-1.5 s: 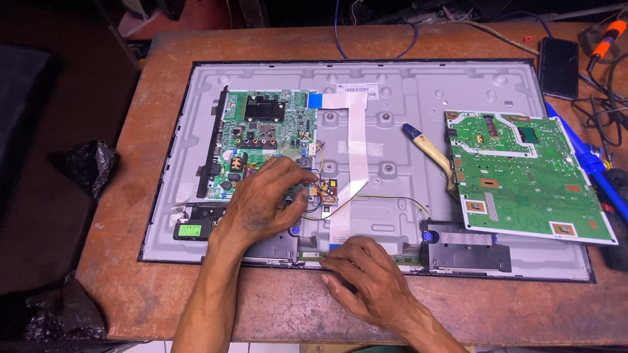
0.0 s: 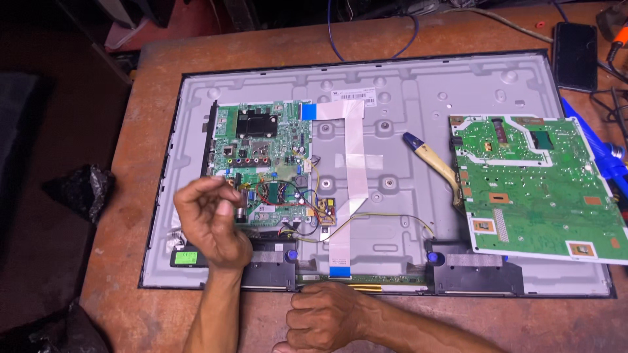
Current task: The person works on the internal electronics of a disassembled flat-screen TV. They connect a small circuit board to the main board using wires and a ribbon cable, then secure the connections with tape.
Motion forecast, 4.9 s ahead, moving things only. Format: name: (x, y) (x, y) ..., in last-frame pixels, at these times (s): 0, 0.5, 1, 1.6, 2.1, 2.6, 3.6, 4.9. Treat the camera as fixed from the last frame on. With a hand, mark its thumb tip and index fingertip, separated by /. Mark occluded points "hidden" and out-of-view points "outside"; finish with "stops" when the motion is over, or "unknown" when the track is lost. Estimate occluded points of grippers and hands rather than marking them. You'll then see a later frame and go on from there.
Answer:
small brown circuit board with yellow transformer: (326, 212) (326, 212) (326, 212) (326, 212) (328, 210) (329, 210) (330, 210) (324, 189)
left hand: (224, 204)/(218, 186) (275, 216)/(270, 195) (318, 227)/(317, 201) (322, 234)/(332, 198) (332, 224)/(332, 199) (331, 233)/(333, 198) (333, 227)/(337, 201) (336, 202)/(331, 176)
right hand: (272, 351)/(305, 336) (271, 336)/(308, 328) (285, 316)/(318, 317) (280, 330)/(314, 323) (279, 331)/(312, 322) (278, 334)/(309, 325) (278, 331)/(310, 320) (282, 321)/(312, 314)

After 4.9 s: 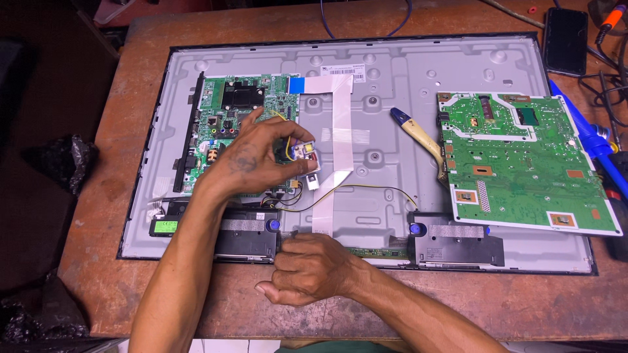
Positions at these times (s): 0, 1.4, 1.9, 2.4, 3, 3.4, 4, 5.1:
small brown circuit board with yellow transformer: (305, 157) (291, 192) (289, 185) (290, 185) (292, 192) (297, 197) (285, 202) (293, 211)
left hand: (316, 169)/(312, 144) (300, 203)/(302, 178) (297, 196)/(296, 173) (283, 206)/(293, 169) (286, 209)/(294, 172) (294, 215)/(300, 183) (282, 228)/(294, 188) (281, 224)/(287, 191)
right hand: (258, 286)/(290, 280) (286, 221)/(313, 231) (289, 215)/(313, 221) (286, 215)/(311, 216) (311, 248)/(309, 229) (316, 252)/(315, 236) (316, 242)/(313, 231) (295, 248)/(306, 197)

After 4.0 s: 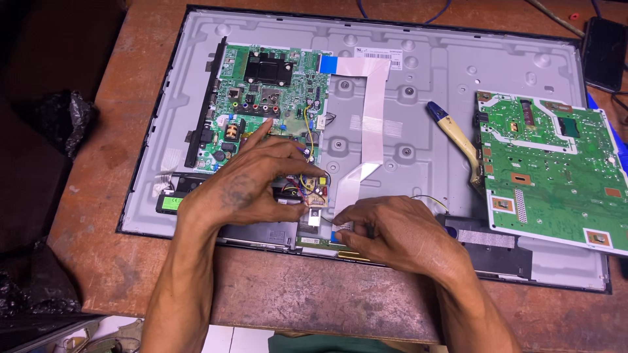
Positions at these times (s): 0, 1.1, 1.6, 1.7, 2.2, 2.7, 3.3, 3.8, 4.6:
small brown circuit board with yellow transformer: (315, 192) (322, 203) (332, 189) (333, 188) (329, 193) (322, 193) stops
left hand: (307, 219)/(325, 177) (306, 215)/(318, 180) (309, 199)/(317, 170) (311, 194)/(317, 166) (295, 178)/(310, 149) (304, 183)/(304, 155) (301, 194)/(299, 186) (306, 222)/(306, 202) (309, 225)/(306, 207)
right hand: (341, 237)/(335, 224) (320, 241)/(333, 188) (331, 225)/(345, 173) (333, 223)/(347, 171) (326, 233)/(340, 177) (320, 229)/(327, 179) (320, 230)/(328, 178) (325, 232)/(329, 179) (329, 230)/(328, 189)

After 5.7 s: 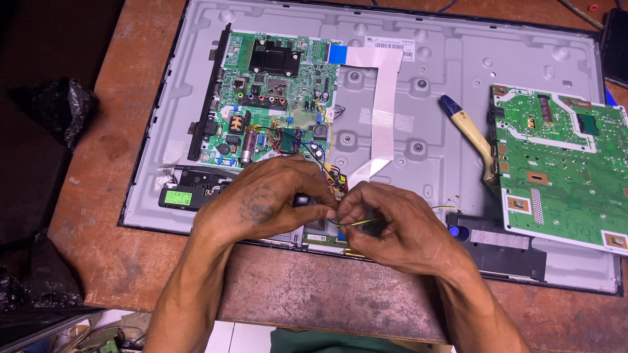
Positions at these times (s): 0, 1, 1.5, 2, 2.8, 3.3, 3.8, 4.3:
yellow and black speaker wire: (363, 222) (363, 176) (369, 173) (395, 174) stops
left hand: (333, 216)/(333, 209) (327, 206)/(336, 172) (325, 209)/(332, 177) (320, 209)/(324, 173) (316, 209)/(323, 187) (313, 213)/(318, 190) (312, 212)/(317, 190) (315, 211)/(318, 185)
right hand: (349, 233)/(344, 221) (364, 206)/(348, 188) (333, 230)/(343, 177) (329, 233)/(339, 184) (325, 239)/(341, 186) (349, 235)/(355, 203) (330, 238)/(338, 183) (337, 232)/(340, 186)

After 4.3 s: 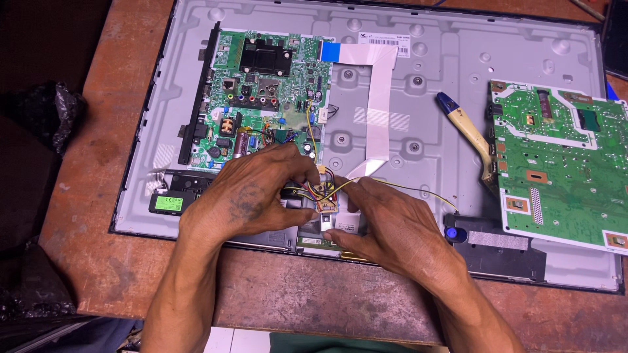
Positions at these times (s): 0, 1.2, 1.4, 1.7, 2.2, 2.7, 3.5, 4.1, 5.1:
left hand: (309, 215)/(311, 188) (301, 213)/(307, 185) (302, 213)/(317, 177) (302, 217)/(315, 175) (303, 216)/(318, 172) (322, 211)/(331, 173) (323, 209)/(331, 168) (323, 204)/(333, 169) (320, 209)/(350, 169)
right hand: (332, 236)/(334, 188) (332, 240)/(340, 186) (333, 237)/(348, 194) (332, 236)/(352, 197) (332, 235)/(340, 186) (343, 238)/(343, 189) (340, 232)/(345, 185) (339, 229)/(354, 164) (337, 221)/(343, 167)

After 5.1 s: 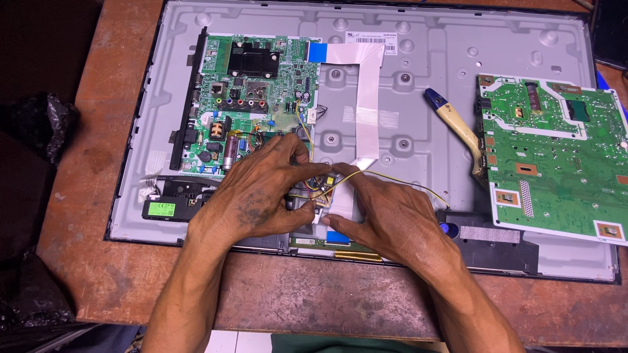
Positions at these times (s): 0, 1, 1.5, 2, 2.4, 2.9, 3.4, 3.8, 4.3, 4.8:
small brown circuit board with yellow transformer: (323, 192) (324, 192) (325, 188) (324, 187) (325, 188) (331, 185) (332, 183) (330, 191) (325, 191) (323, 192)
yellow and black speaker wire: (380, 175) (380, 175) (380, 175) (380, 175) (380, 175) (377, 177) (359, 210) (334, 225) (331, 225) (326, 222)
black speaker box with blue grommet: (263, 241) (263, 241) (246, 240) (253, 241) (254, 243) (231, 231) stops
left hand: (311, 209)/(339, 168) (325, 222)/(331, 171) (327, 207)/(320, 154) (314, 224)/(322, 161) (320, 228)/(333, 175) (338, 225)/(321, 173) (346, 224)/(330, 164) (327, 233)/(333, 178) (317, 231)/(330, 176) (318, 231)/(325, 179)
right hand: (328, 220)/(334, 166) (345, 192)/(340, 173) (344, 215)/(334, 170) (337, 208)/(336, 171) (339, 209)/(331, 167) (357, 213)/(354, 202) (360, 188)/(361, 197) (343, 219)/(350, 204) (342, 221)/(345, 204) (342, 211)/(344, 198)

